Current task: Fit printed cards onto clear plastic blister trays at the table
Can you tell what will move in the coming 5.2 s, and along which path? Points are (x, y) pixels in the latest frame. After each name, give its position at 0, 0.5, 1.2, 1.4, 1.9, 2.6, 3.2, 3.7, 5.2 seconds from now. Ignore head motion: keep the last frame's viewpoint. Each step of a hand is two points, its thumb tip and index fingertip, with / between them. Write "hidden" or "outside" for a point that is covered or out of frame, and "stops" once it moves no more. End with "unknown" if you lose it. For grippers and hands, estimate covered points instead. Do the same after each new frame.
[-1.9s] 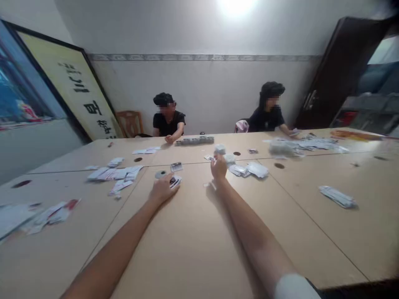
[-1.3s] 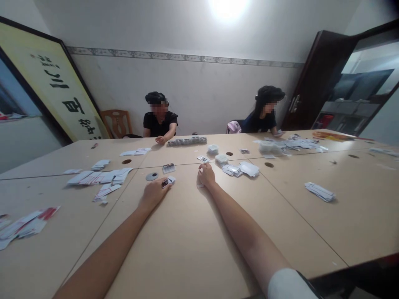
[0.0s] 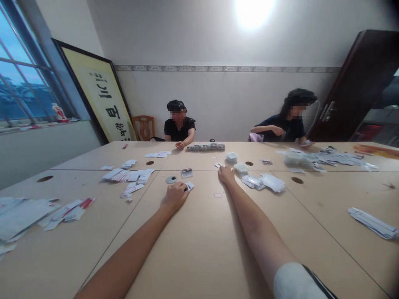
printed sticker card: (219, 166) (219, 175) (218, 176) (216, 176) (216, 177) (220, 172) (202, 176) (203, 173) (202, 190)
stack of clear blister trays: (231, 158) (231, 158) (231, 158) (231, 158) (231, 158) (231, 158) (231, 158) (230, 160) (241, 163)
left hand: (189, 192)/(187, 188) (190, 189)/(188, 183) (190, 187)/(189, 181) (188, 187)/(189, 181) (189, 187)/(189, 183) (189, 186)/(193, 177) (194, 190)/(201, 180) (193, 191)/(202, 181) (198, 194)/(205, 194)
right hand: (218, 171)/(221, 167) (219, 175)/(222, 171) (218, 178)/(220, 172) (218, 177)/(220, 173) (217, 178)/(219, 173) (216, 172)/(217, 167) (204, 179)/(201, 173) (232, 153)/(236, 150) (240, 160)/(243, 157)

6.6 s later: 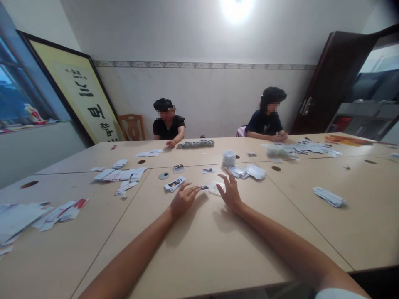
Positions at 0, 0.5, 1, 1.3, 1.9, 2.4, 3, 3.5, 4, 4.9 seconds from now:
printed sticker card: (203, 188) (213, 195) (228, 180) (213, 189) (208, 201) (205, 190) (210, 192) (209, 190) (210, 191) (210, 194)
left hand: (194, 192)/(201, 191) (203, 195)/(206, 199) (208, 201)/(213, 186) (206, 191)/(205, 185) (209, 193)/(206, 199) (202, 190)/(205, 189) (206, 195)/(208, 196) (206, 195)/(208, 196) (209, 196)/(210, 193) (208, 196)/(211, 197)
right hand: (217, 184)/(217, 177) (214, 188)/(212, 183) (228, 175)/(227, 176) (213, 190)/(213, 184) (210, 193)/(213, 197) (211, 192)/(211, 194) (208, 195)/(208, 196) (208, 195)/(209, 197) (209, 197)/(209, 198) (213, 198)/(211, 201)

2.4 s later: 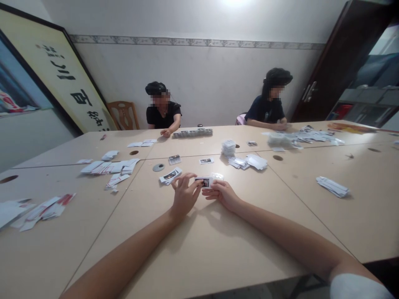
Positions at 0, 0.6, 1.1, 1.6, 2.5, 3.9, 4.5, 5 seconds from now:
left hand: (200, 183)/(202, 182) (204, 188)/(206, 189) (204, 188)/(206, 189) (207, 190)/(208, 186) (206, 190)/(209, 191) (203, 188)/(206, 188) (202, 189)/(204, 191) (200, 192)/(202, 194)
right hand: (210, 186)/(210, 187) (207, 189)/(207, 189) (206, 189)/(207, 190) (207, 191)/(207, 191) (212, 191)/(209, 194) (209, 190)/(209, 192) (207, 191)/(208, 195) (207, 194)/(208, 197)

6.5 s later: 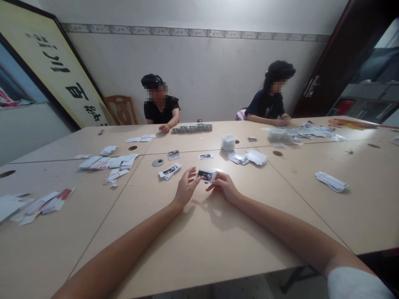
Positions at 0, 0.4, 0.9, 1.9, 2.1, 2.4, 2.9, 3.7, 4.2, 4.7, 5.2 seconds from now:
printed sticker card: (206, 175) (208, 175) (207, 173) (213, 175) (212, 173) (212, 172) (211, 174) (213, 175) (210, 181) (209, 183) (208, 183)
left hand: (199, 176)/(198, 169) (201, 176)/(200, 180) (200, 178)/(199, 180) (202, 181)/(203, 183) (201, 179)/(201, 182) (200, 179)/(200, 181) (199, 179)/(197, 180) (199, 174)/(196, 177) (206, 182)/(205, 178) (207, 184)/(207, 177) (206, 184)/(207, 175)
right hand: (212, 182)/(208, 179) (215, 176)/(216, 177) (215, 178)/(217, 175) (208, 179)/(209, 184) (209, 179)/(210, 183) (209, 178)/(211, 182) (209, 180)/(212, 184) (210, 179)/(213, 183) (209, 180)/(211, 179) (210, 179)/(208, 181) (209, 176)/(207, 181)

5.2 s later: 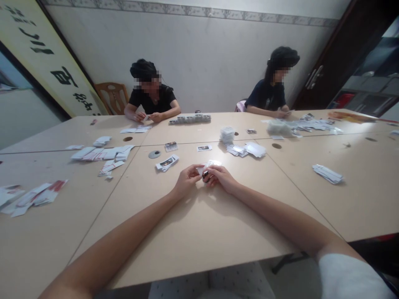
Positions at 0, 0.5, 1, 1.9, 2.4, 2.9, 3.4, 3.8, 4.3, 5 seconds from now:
white sticker backing paper: (201, 171) (200, 170) (200, 172) (201, 171) (199, 169) (196, 168) (194, 168) (192, 167) (191, 166) (190, 164)
left hand: (203, 176)/(205, 167) (203, 175)/(203, 167) (201, 176)/(197, 169) (200, 168)/(200, 173) (198, 168)/(199, 172) (196, 165)/(196, 169) (193, 164)/(194, 167) (192, 163)/(192, 165) stops
right hand: (206, 168)/(204, 173) (207, 174)/(203, 174) (208, 175)/(204, 172) (208, 176)/(204, 172) (208, 177)/(204, 173) (208, 177)/(204, 173) (208, 176)/(204, 173) (208, 176)/(205, 173) (208, 175)/(205, 173) (209, 172)/(206, 172)

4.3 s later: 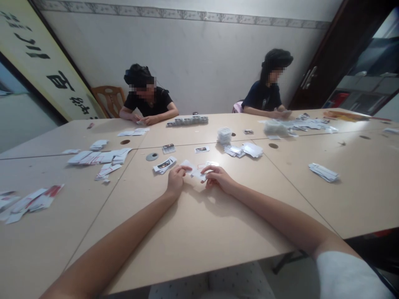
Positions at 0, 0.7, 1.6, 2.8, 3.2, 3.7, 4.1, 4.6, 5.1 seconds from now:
printed sticker card: (203, 179) (205, 176) (219, 152) (241, 142) (199, 170) (198, 170) (195, 171) (203, 173) (204, 176)
white sticker backing paper: (189, 168) (187, 166) (206, 165) hidden hidden hidden hidden hidden hidden
left hand: (188, 165)/(188, 166) (187, 164)/(188, 166) (197, 182)/(205, 168) (199, 182)/(204, 166) (201, 177)/(198, 172) (198, 172)/(198, 176) (199, 174)/(199, 173) (200, 175)/(201, 180) (200, 181)/(204, 181)
right hand: (205, 177)/(202, 174) (206, 173)/(204, 173) (215, 161)/(219, 152) (239, 147)/(242, 141) (204, 177)/(198, 169) (204, 177)/(199, 167) (203, 181)/(198, 167) (203, 175)/(206, 172) (202, 177)/(210, 175)

